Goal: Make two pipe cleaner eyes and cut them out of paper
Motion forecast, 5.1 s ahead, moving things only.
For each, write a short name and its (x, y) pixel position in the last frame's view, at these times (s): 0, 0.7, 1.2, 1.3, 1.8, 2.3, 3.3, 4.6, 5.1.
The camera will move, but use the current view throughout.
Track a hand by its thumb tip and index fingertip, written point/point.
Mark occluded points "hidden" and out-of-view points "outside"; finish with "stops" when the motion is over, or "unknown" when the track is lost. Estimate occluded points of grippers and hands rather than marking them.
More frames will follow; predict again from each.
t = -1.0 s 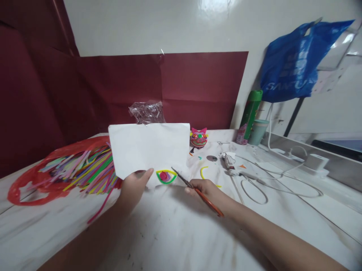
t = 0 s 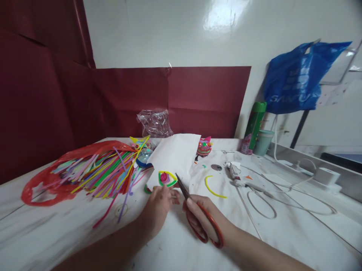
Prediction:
white paper sheet: (175, 158) (179, 173) (179, 173) (179, 173) (179, 175) (181, 174) hidden (181, 183) (177, 184)
green and yellow pipe cleaner eye: (167, 179) (168, 183) (168, 184) (168, 184) (167, 184) (169, 185) hidden (167, 186) (166, 186)
right hand: (187, 198)/(186, 213) (180, 208)/(191, 215) (180, 206)/(192, 215) (181, 206)/(193, 214) (182, 208)/(191, 214) (182, 208)/(192, 216) (181, 209)/(196, 218) (179, 208)/(187, 221) (182, 211)/(194, 223)

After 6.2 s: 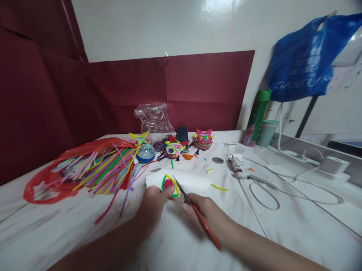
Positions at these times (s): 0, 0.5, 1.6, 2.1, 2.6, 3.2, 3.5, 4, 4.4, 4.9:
red-handled scissors: (196, 210) (197, 210) (198, 208) (198, 209) (198, 209) (197, 206) (198, 204) (202, 204) stops
white paper sheet: (183, 181) (185, 180) (188, 179) (189, 179) (189, 180) (193, 178) (195, 178) (191, 182) stops
left hand: (177, 187)/(176, 190) (178, 191)/(167, 202) (178, 191)/(174, 197) unknown
right hand: (181, 206)/(190, 214) (182, 206)/(189, 214) (181, 206)/(194, 213) (182, 205)/(193, 213) (181, 204)/(194, 212) (182, 204)/(192, 211) (184, 202)/(197, 209) (183, 199)/(196, 212) (184, 202)/(196, 211) (184, 203)/(197, 211)

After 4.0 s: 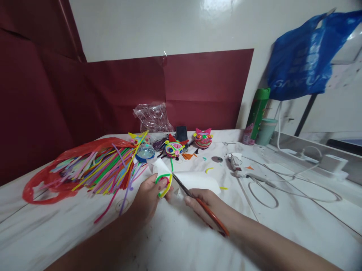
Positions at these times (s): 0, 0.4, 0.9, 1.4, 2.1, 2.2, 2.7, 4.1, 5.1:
white paper sheet: (189, 181) (191, 181) (189, 180) (190, 181) (184, 184) (184, 186) (180, 196) (181, 208) (184, 209)
green and yellow pipe cleaner eye: (164, 185) (166, 188) (166, 189) (166, 188) (166, 186) (166, 186) (165, 185) (168, 193) (169, 196)
left hand: (169, 179)/(168, 183) (171, 182)/(169, 187) (171, 183)/(168, 186) (171, 184)/(167, 188) (171, 184)/(166, 191) (171, 184)/(166, 190) (171, 182)/(164, 188) (173, 194)/(170, 197) (171, 193)/(170, 198)
right hand: (182, 198)/(194, 211) (183, 201)/(195, 210) (183, 202)/(196, 210) (182, 203)/(197, 209) (183, 205)/(196, 210) (182, 207)/(197, 211) (182, 208)/(196, 210) (183, 213)/(196, 212) (185, 212)/(197, 212)

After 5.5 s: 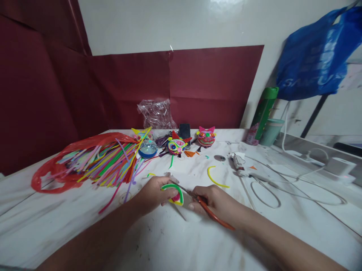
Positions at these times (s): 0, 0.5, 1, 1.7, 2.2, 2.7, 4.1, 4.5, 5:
red-handled scissors: (203, 203) (215, 175) (215, 179) (205, 178) hidden hidden (200, 178) (203, 171) (203, 171)
white paper sheet: (189, 203) (191, 192) (191, 192) (191, 192) (252, 127) hidden (250, 151) stops
green and yellow pipe cleaner eye: (173, 194) (168, 173) (152, 160) (156, 162) (162, 167) (168, 172) (179, 195) (174, 181) (181, 180)
left hand: (176, 192)/(174, 196) (168, 172)/(166, 169) (152, 162)/(148, 157) (156, 165)/(152, 161) (164, 170)/(158, 162) (171, 172)/(164, 168) (181, 192)/(177, 193) (171, 175)/(170, 180) (155, 172)/(154, 174)
right hand: (188, 209)/(200, 209) (203, 169)/(206, 172) (207, 172)/(210, 175) (206, 179)/(203, 175) (273, 133)/(277, 131) unknown

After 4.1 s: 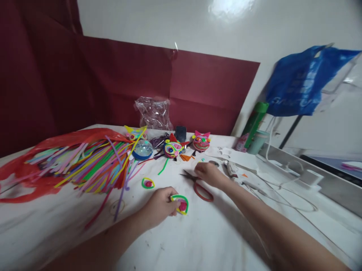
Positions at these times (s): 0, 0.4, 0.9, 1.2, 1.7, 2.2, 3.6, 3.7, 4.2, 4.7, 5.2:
green and yellow pipe cleaner eye: (180, 205) (175, 188) (180, 187) (176, 191) (176, 189) (173, 191) (172, 192) (170, 195) (170, 196) (173, 191) (183, 183)
green and yellow pipe cleaner eye: (148, 183) (148, 183) (148, 183) (148, 183) (148, 183) (148, 183) (170, 199) (169, 200) (163, 193) (155, 192) (153, 186)
left hand: (183, 201)/(178, 202) (172, 183)/(170, 187) (153, 178)/(151, 180) (175, 190)/(169, 193) (179, 190)/(173, 193) (178, 195)/(174, 196) (175, 193)/(169, 201) (170, 190)/(163, 198) (164, 199)/(167, 196) (154, 200)/(162, 188) (154, 188)/(156, 188)
right hand: (195, 172)/(194, 176) (176, 183)/(180, 190) (181, 184)/(186, 189) (178, 187)/(183, 193) (177, 187)/(183, 195) (176, 190)/(180, 195) (185, 202)/(184, 202) (190, 201)/(188, 202) (178, 199)/(170, 195) (182, 201)/(175, 196) (182, 248)/(170, 211)

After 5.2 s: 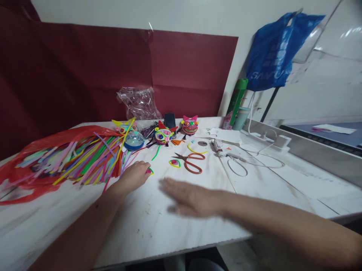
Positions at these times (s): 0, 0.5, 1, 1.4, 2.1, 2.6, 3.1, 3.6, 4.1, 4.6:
green and yellow pipe cleaner eye: (175, 163) (175, 163) (175, 163) (175, 163) (175, 163) (175, 163) (175, 163) (170, 164) (176, 170) (181, 175)
left hand: (149, 171)/(150, 171) (148, 172)/(149, 172) (146, 169)/(146, 171) (146, 169)/(147, 171) (147, 170)/(147, 171) (147, 171)/(148, 170) (147, 171)/(148, 171) (146, 171)/(151, 164) (150, 175)/(156, 168) (150, 156)/(152, 157)
right hand: (175, 209)/(163, 186) (173, 214)/(172, 187) (147, 230)/(146, 194) (178, 222)/(173, 188) (180, 234)/(173, 200) (173, 230)/(173, 201) (175, 185)/(178, 184) (172, 165)/(173, 162) (174, 172)/(175, 172) (190, 167)/(186, 170)

